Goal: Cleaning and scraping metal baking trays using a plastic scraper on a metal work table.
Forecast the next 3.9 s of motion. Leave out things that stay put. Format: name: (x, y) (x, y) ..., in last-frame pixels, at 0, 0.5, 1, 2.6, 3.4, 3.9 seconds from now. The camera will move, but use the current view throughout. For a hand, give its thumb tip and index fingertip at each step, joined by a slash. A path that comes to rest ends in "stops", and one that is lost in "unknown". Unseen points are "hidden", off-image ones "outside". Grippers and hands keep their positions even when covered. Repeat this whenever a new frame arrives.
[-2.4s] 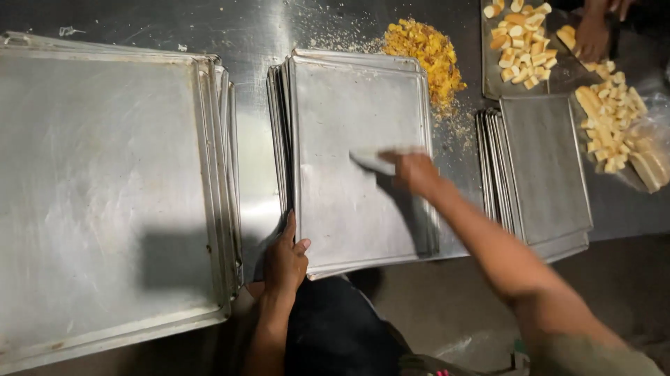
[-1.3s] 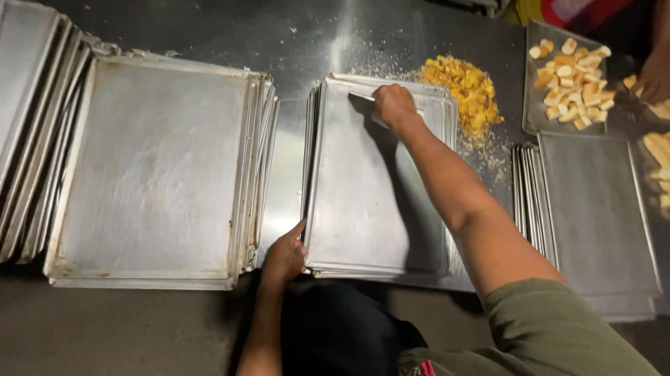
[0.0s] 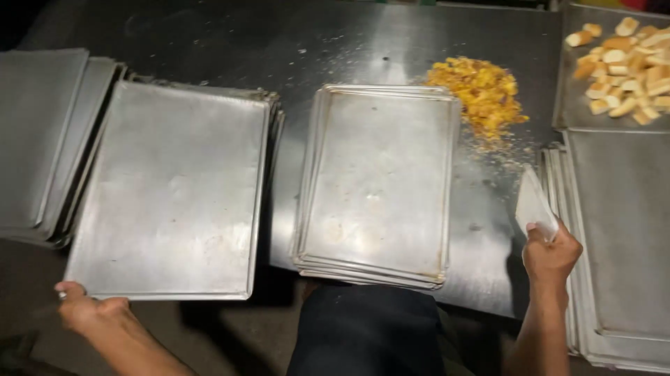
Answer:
white plastic scraper: (535, 207) (352, 251) (359, 178) (508, 131) (489, 187) (490, 173)
metal baking tray: (175, 188) (183, 172) (154, 180) (154, 180) hidden hidden
metal baking tray: (378, 178) (378, 178) (378, 178) (406, 172) (109, 193) hidden
left hand: (62, 283)/(88, 294) (112, 246)/(113, 250) (316, 246)/(296, 225) (335, 198)/(338, 177) (32, 279)/(36, 267) unknown
right hand: (533, 225)/(538, 213) (374, 274)/(353, 246) (370, 194)/(359, 172) (497, 142)/(505, 140) (471, 193)/(480, 190) (484, 190)/(501, 180)

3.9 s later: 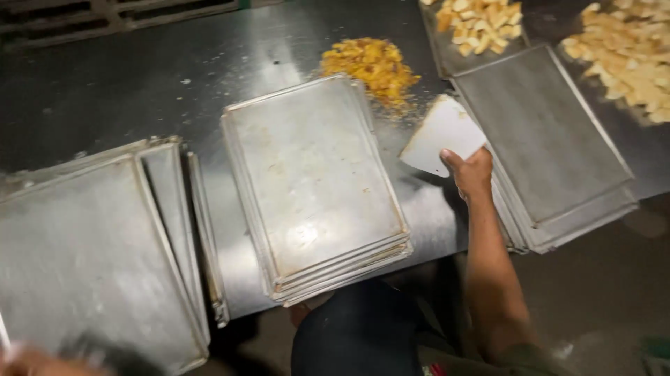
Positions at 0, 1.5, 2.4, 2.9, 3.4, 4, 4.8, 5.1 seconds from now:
white plastic scraper: (444, 136) (446, 87) (418, 106) (439, 95) (435, 97) (446, 121) (361, 215) (323, 82)
right hand: (445, 153)/(454, 139) (455, 89)/(459, 79) (429, 122)/(429, 120) (448, 113)/(451, 117) (441, 111)/(448, 119) (447, 137)/(456, 138) (368, 225)/(351, 209) (333, 84)/(317, 84)

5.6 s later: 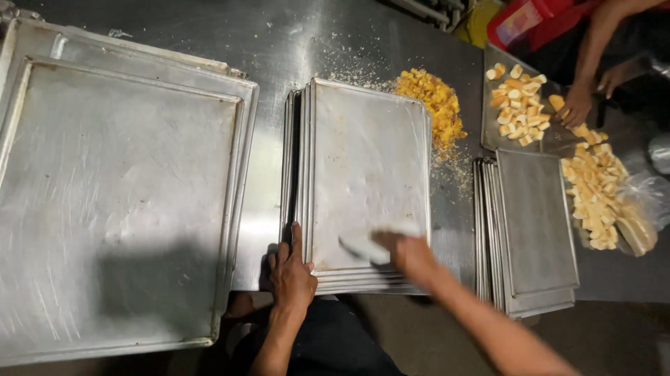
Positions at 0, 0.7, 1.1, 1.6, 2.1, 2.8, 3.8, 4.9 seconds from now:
white plastic scraper: (378, 242) (362, 280) (360, 109) (407, 109) (424, 236) (478, 165) (393, 280) (359, 262)
metal baking tray: (370, 178) (370, 178) (370, 178) (370, 178) (370, 178) (470, 207) (130, 216) (99, 192)
left hand: (310, 268)/(293, 224) (311, 262)/(295, 221) (311, 271)/(295, 227) (290, 275)/(283, 236) (312, 231)/(280, 246) (488, 205)/(481, 200) outside (314, 283)/(296, 258)
right hand: (388, 252)/(372, 231) (379, 292)/(358, 267) (370, 129)/(365, 121) (421, 123)/(423, 119) (432, 241)/(428, 221) (498, 172)/(503, 163) (400, 296)/(386, 276) (369, 271)/(347, 252)

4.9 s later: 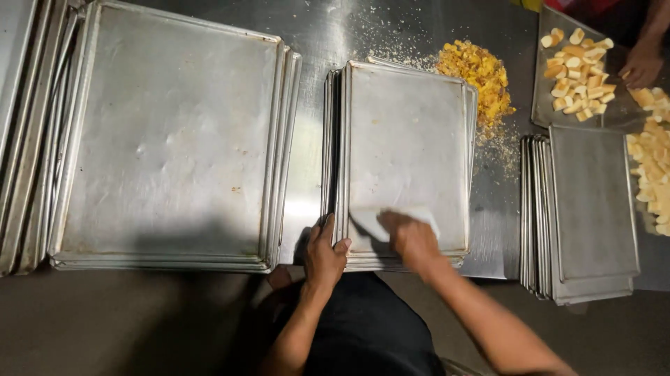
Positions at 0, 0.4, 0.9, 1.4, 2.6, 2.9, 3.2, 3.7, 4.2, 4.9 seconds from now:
white plastic scraper: (392, 222) (383, 77) (394, 150) (398, 132) (373, 144) (392, 73) (485, 95) (506, 168) (464, 210) (303, 207)
metal baking tray: (405, 159) (405, 159) (405, 159) (405, 159) (405, 159) (405, 159) (405, 159) (405, 159) (398, 174) (174, 146)
left hand: (349, 240)/(330, 217) (342, 239)/(326, 212) (340, 241)/(323, 209) (342, 239)/(325, 206) (338, 239)/(320, 207) (311, 245)/(295, 211) (304, 242)/(295, 204) (325, 223)/(300, 217) (332, 204)/(300, 216) (49, 186)/outside
right hand: (402, 232)/(380, 213) (392, 109)/(393, 102) (407, 165)/(396, 155) (411, 151)/(412, 146) (380, 158)/(380, 158) (404, 80)/(401, 75) (481, 113)/(484, 96) (501, 182)/(507, 182) (472, 221)/(469, 203) (323, 227)/(324, 208)

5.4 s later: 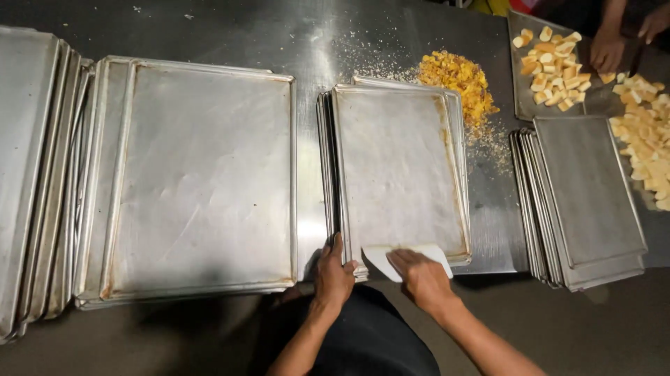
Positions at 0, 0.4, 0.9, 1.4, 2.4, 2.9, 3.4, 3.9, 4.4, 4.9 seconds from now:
white plastic scraper: (405, 260) (379, 96) (371, 210) (397, 226) (413, 95) (507, 175) (491, 212) (405, 247) (374, 95) (419, 227)
metal baking tray with brown stain: (400, 172) (400, 172) (400, 172) (400, 172) (400, 172) (405, 172) (241, 186) (167, 160) stops
left hand: (357, 261)/(338, 234) (347, 263)/(332, 233) (348, 258)/(330, 228) (343, 260)/(328, 232) (317, 272)/(298, 266) (319, 248)/(317, 247) (109, 293)/(111, 272) (275, 235)/(253, 230) (338, 240)/(326, 218) (336, 234)/(327, 204)
right hand: (409, 269)/(391, 247) (386, 116)/(381, 105) (385, 219)/(369, 202) (398, 233)/(387, 211) (416, 106)/(413, 97) (506, 182)/(504, 189) (493, 225)/(491, 205) (409, 262)/(388, 242) (379, 114)/(370, 104) (420, 243)/(407, 215)

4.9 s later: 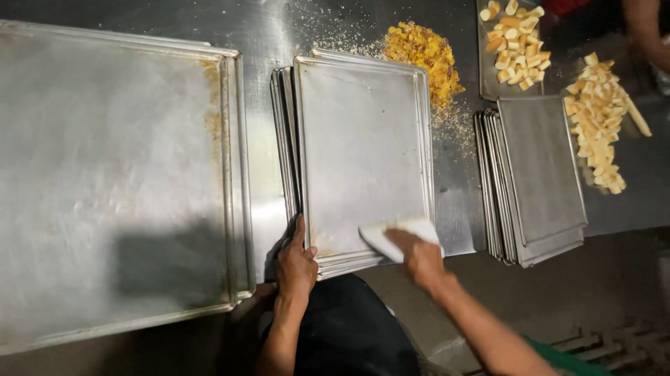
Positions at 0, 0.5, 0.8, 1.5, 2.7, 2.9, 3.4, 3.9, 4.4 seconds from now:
white plastic scraper: (398, 237) (380, 121) (393, 223) (367, 256) (471, 162) (477, 168) (396, 237) (335, 264) (310, 121)
metal baking tray: (364, 157) (364, 157) (364, 157) (364, 157) (325, 174) (295, 163) (41, 206) (35, 190) (35, 190)
left hand: (311, 248)/(301, 216) (300, 253)/(295, 215) (309, 252)/(301, 219) (311, 259)/(300, 224) (238, 263)/(238, 248) (171, 279)/(171, 253) outside (271, 260)/(258, 251) (268, 257)/(263, 252)
right hand: (398, 254)/(386, 225) (389, 135)/(379, 119) (400, 234)/(379, 211) (369, 270)/(354, 244) (476, 169)/(474, 168) (481, 175)/(484, 177) (408, 259)/(390, 231) (338, 270)/(315, 251) (322, 136)/(315, 120)

